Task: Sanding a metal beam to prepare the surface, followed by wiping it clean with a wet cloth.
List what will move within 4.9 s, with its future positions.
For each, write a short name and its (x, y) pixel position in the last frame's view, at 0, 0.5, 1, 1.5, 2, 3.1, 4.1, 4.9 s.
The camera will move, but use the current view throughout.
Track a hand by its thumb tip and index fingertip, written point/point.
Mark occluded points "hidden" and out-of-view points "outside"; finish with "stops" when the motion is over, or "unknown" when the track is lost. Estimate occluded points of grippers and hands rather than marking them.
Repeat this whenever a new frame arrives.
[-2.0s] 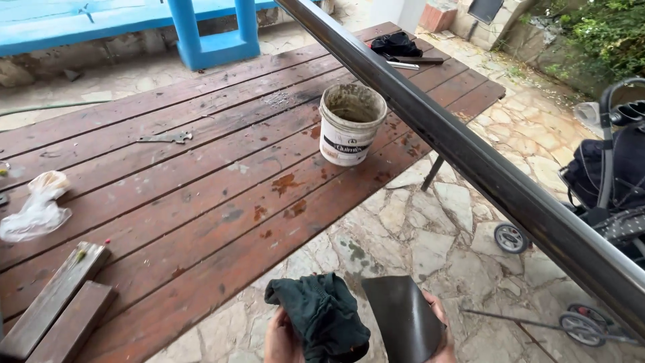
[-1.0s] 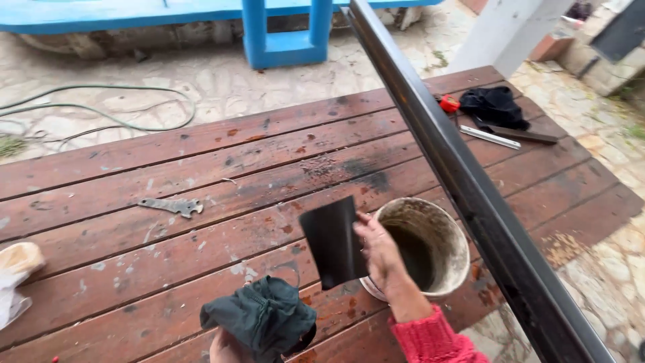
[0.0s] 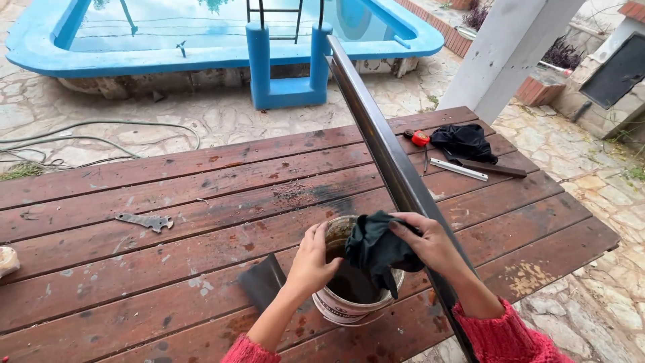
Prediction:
dark green cloth: (379, 248) (368, 233) (370, 243) (363, 238) (346, 227) hidden hidden (365, 227)
left hand: (344, 261)/(328, 222) (358, 252)/(341, 202) (316, 212)/(305, 194) (384, 240)/(375, 217) (332, 175)/(341, 161) (305, 251)/(309, 236) (305, 275)/(304, 255) (354, 270)/(341, 201)
right hand: (385, 221)/(381, 214) (369, 202)/(364, 199) (400, 181)/(391, 178) (362, 217)/(365, 188) (371, 229)/(376, 214) (314, 264)/(304, 259) (317, 247)/(299, 252) (384, 199)/(361, 194)

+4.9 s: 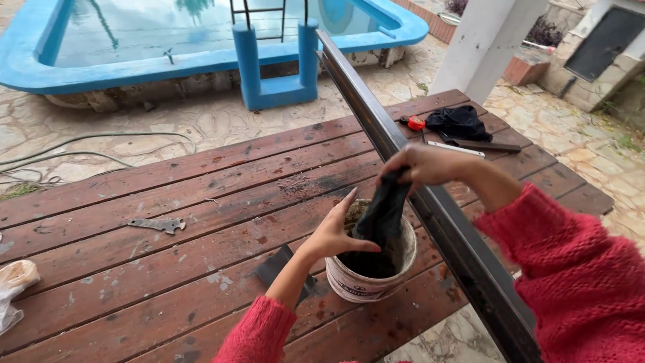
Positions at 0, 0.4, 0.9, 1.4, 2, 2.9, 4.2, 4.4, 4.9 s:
dark green cloth: (383, 214) (398, 177) (375, 204) (368, 202) (379, 202) (377, 229) (372, 224) stops
left hand: (377, 255)/(355, 191) (375, 197)/(375, 193) (367, 205)/(371, 194) (365, 204)/(363, 196) (357, 188)/(387, 220) (377, 254)/(371, 232) (387, 248)/(372, 244) (374, 247)/(361, 244) (382, 245)/(362, 234)
right hand: (400, 185)/(377, 182) (447, 155)/(425, 139) (357, 232)/(375, 186) (391, 188)/(378, 159) (396, 192)/(391, 167) (377, 238)/(363, 195) (372, 227)/(361, 206) (372, 234)/(364, 212) (373, 233)/(367, 213)

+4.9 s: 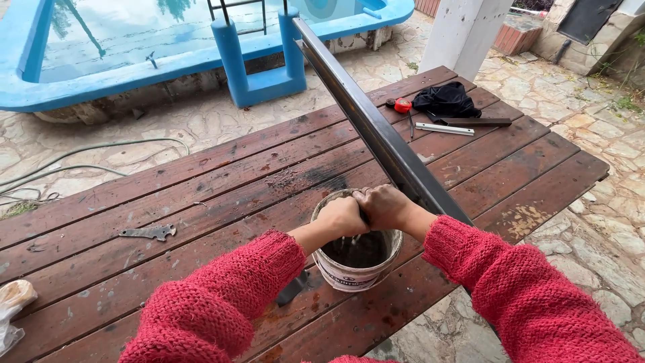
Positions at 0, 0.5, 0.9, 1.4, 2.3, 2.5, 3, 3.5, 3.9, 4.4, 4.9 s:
dark green cloth: (363, 214) (354, 210) (293, 231) (232, 287) (157, 348) (185, 343) (236, 342) (249, 327) (251, 324) (253, 328) (245, 338)
black sandpaper sheet: (290, 288) (290, 288) (290, 288) (290, 288) (277, 216) (333, 212) hidden hidden hidden hidden hidden
left hand: (374, 229)/(354, 220) (347, 246)/(343, 196) (285, 240)/(287, 221) (221, 316)/(204, 284) outside/(155, 340) outside/(183, 336) outside/(233, 335) (255, 345)/(250, 319) (256, 342)/(250, 315) (256, 347)/(251, 319) (252, 357)/(244, 331)
right hand: (365, 217)/(358, 198) (352, 229)/(340, 195) (315, 226)/(308, 209) (263, 277)/(249, 241) (313, 221)/(312, 206) (359, 204)/(358, 195) (357, 232)/(362, 234) (353, 233)/(349, 231) (352, 218)/(350, 219) (348, 223)/(340, 217) (343, 215)/(333, 217)

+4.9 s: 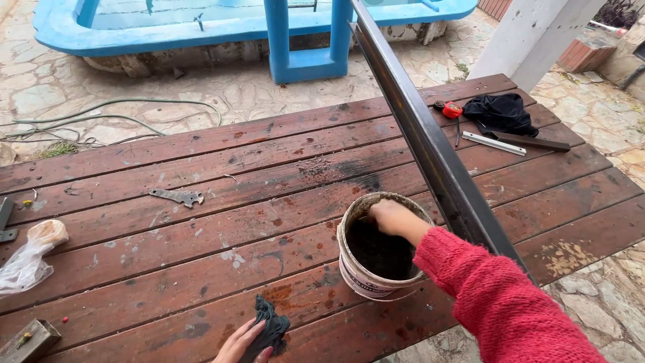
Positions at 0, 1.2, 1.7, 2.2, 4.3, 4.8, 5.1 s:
dark green cloth: (267, 327) hidden hidden outside hidden hidden hidden
right hand: (381, 220)/(370, 220) outside outside unknown

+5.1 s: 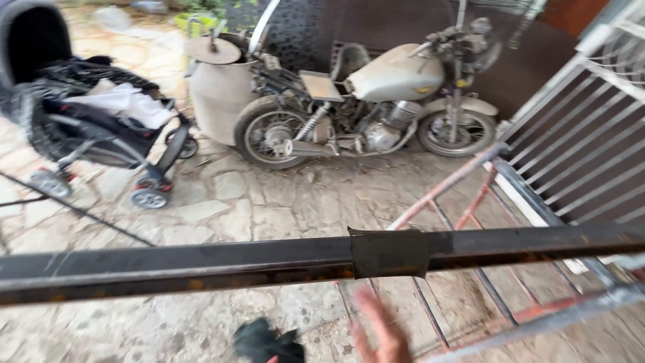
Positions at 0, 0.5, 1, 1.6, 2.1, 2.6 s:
dark green cloth: hidden (317, 358) (310, 355) outside (176, 260) (236, 262)
black sandpaper sheet: (389, 253) (389, 253) (389, 253) (389, 253) (389, 253) (408, 236)
right hand: (353, 322)/(357, 292) (352, 329)/(345, 327) (365, 322)/(354, 323) (291, 342)/(291, 330) (283, 222)/(299, 213) (374, 226)/(370, 220)

